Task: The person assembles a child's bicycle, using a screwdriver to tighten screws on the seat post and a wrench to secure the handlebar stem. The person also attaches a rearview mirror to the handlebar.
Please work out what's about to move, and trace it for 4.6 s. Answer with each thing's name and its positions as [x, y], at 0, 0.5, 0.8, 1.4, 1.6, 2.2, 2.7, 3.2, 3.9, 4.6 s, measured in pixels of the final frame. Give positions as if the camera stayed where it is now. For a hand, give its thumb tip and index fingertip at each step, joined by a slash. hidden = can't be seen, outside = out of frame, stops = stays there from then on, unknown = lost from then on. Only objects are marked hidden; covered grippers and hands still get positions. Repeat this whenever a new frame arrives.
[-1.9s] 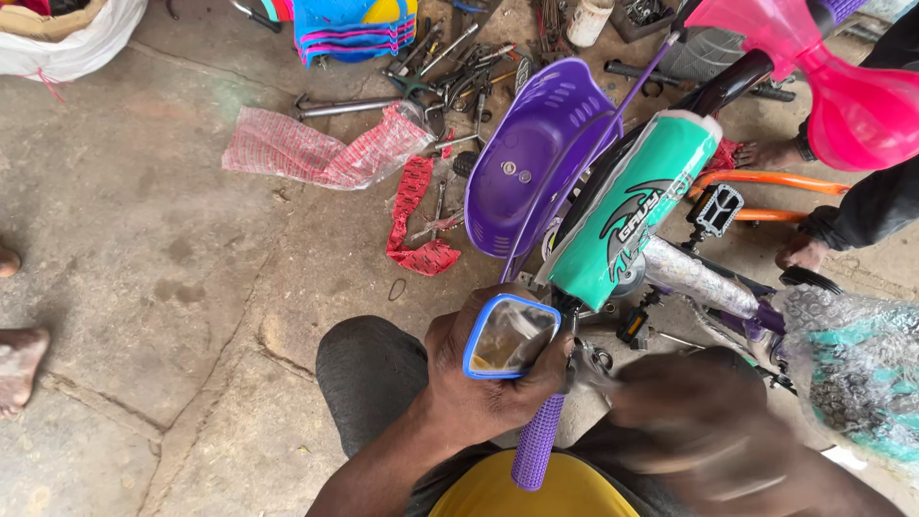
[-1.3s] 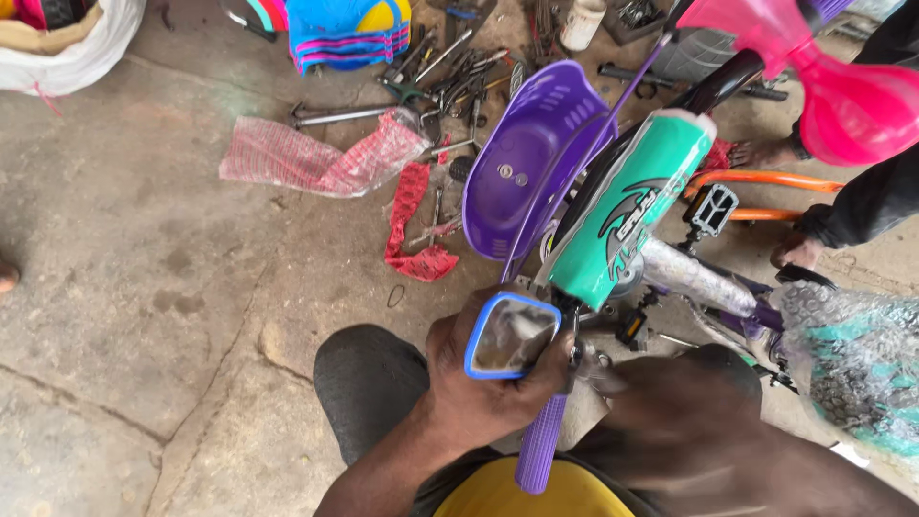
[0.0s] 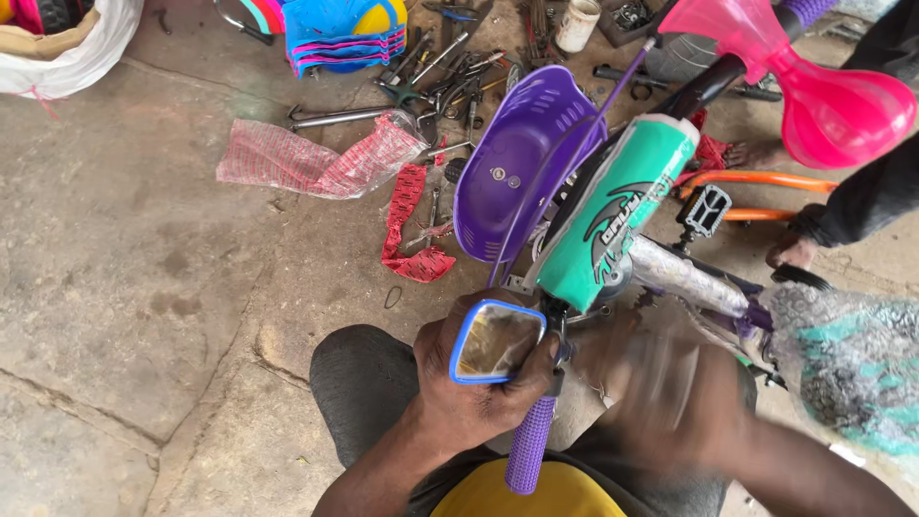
small silver open-end wrench: [632, 366] [607, 405] [620, 309] [571, 425] [652, 330] [656, 311] [581, 418] [632, 360] [572, 402] [640, 326]
blue-rimmed rearview mirror: [497, 342] [503, 331] [500, 331] [497, 339] [500, 336] [494, 342] [507, 368] [502, 354] [502, 353] [499, 321]
left hand: [556, 353]/[541, 335] [553, 335]/[523, 312] [553, 340]/[528, 316] [553, 342]/[524, 315] [556, 346]/[530, 324] [558, 347]/[529, 318] [564, 363]/[549, 348] [556, 358]/[550, 352] [561, 346]/[540, 323] [552, 330]/[523, 305]
right hand: [631, 389]/[601, 355] [649, 321]/[622, 299] [640, 319]/[629, 287] [591, 471]/[571, 452] [649, 345]/[629, 324] [670, 323]/[676, 253] [588, 474]/[591, 449] [655, 315]/[615, 325] [587, 394]/[583, 355] [612, 345]/[631, 313]

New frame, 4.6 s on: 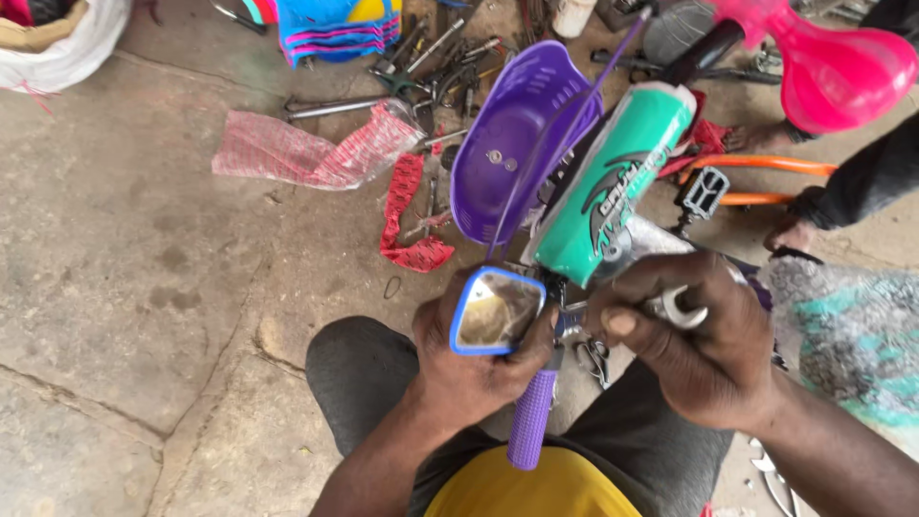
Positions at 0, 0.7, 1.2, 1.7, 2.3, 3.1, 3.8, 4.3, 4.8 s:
small silver open-end wrench: [639, 313] [567, 414] [628, 275] [635, 284] [636, 291] [623, 401] [599, 394] [663, 299] [683, 332]
blue-rimmed rearview mirror: [497, 312] [507, 317] [503, 313] [509, 313] [506, 324] [520, 320] [512, 318] [517, 314] [525, 314]
left hand: [551, 319]/[520, 295] [565, 322]/[531, 294] [562, 321]/[535, 305] [564, 321]/[537, 296] [566, 328]/[542, 311] [578, 330]/[550, 305] [577, 319]/[552, 297] [577, 321]/[546, 295] [585, 327]/[556, 296]
right hand: [612, 332]/[630, 300] [585, 515]/[579, 456] [720, 187]/[660, 237] [737, 214]/[653, 264] [739, 225]/[672, 262] [694, 437]/[644, 389] [808, 386]/[705, 368] [828, 235]/[713, 267] [853, 291]/[736, 363]

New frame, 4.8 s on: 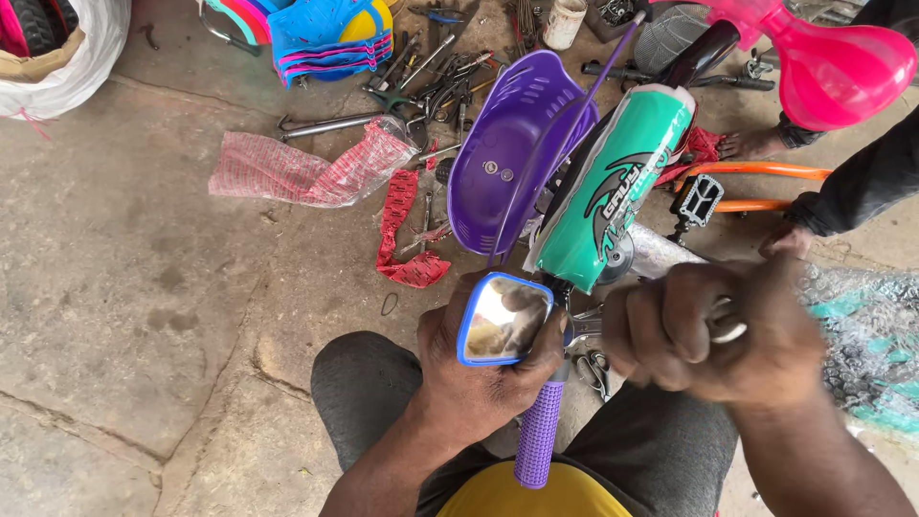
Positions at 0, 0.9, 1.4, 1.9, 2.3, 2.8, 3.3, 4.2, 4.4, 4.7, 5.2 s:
small silver open-end wrench: [649, 325] [593, 379] [599, 392] [587, 419] [637, 331] [564, 396] [637, 309] [643, 310] [647, 325] [643, 352] [574, 378]
blue-rimmed rearview mirror: [504, 319] [507, 300] [510, 313] [499, 316] [498, 302] [498, 324] [499, 319] [498, 318] [499, 318] [510, 307] [510, 297]
left hand: [564, 327]/[532, 299] [562, 304]/[534, 291] [567, 314]/[534, 294] [560, 317]/[533, 298] [556, 311]/[528, 295] [559, 323]/[527, 303] [556, 317]/[527, 301] [555, 312]/[534, 306] [558, 313]/[540, 309] [568, 310]/[537, 290] [569, 304]/[540, 283]
right hand: [802, 273]/[702, 351] [662, 490]/[629, 458] [618, 471]/[620, 458] [611, 445]/[650, 457] [745, 358]/[686, 379] outside/[544, 489] [760, 184]/[698, 279] [746, 205]/[706, 242] [784, 229]/[707, 304] [649, 402]/[663, 412] [554, 494]/[559, 467]

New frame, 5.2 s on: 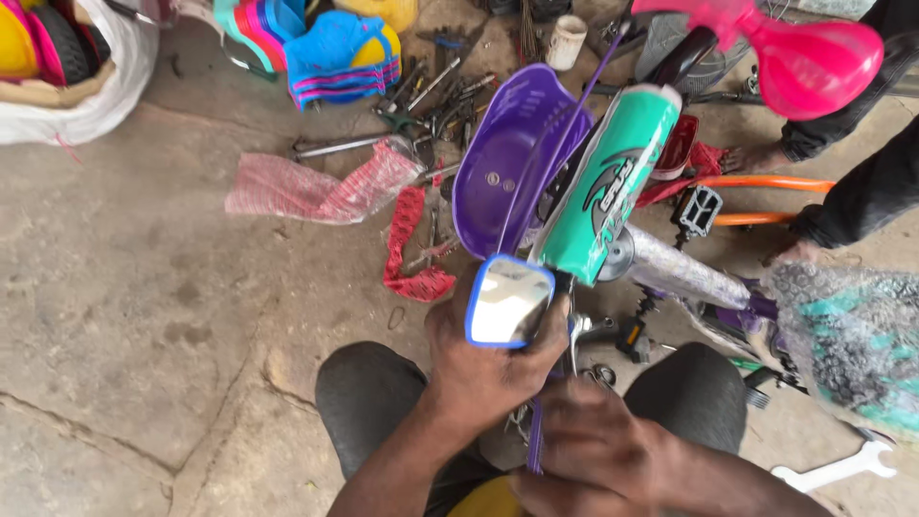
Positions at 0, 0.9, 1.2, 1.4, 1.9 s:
small silver open-end wrench: [574, 381] [640, 345] [581, 378] [641, 367] [656, 345]
right hand: [556, 495]/[561, 469] [695, 413]/[654, 400] [560, 476]/[559, 468] [709, 374]/[680, 373] [804, 313]/[723, 335]

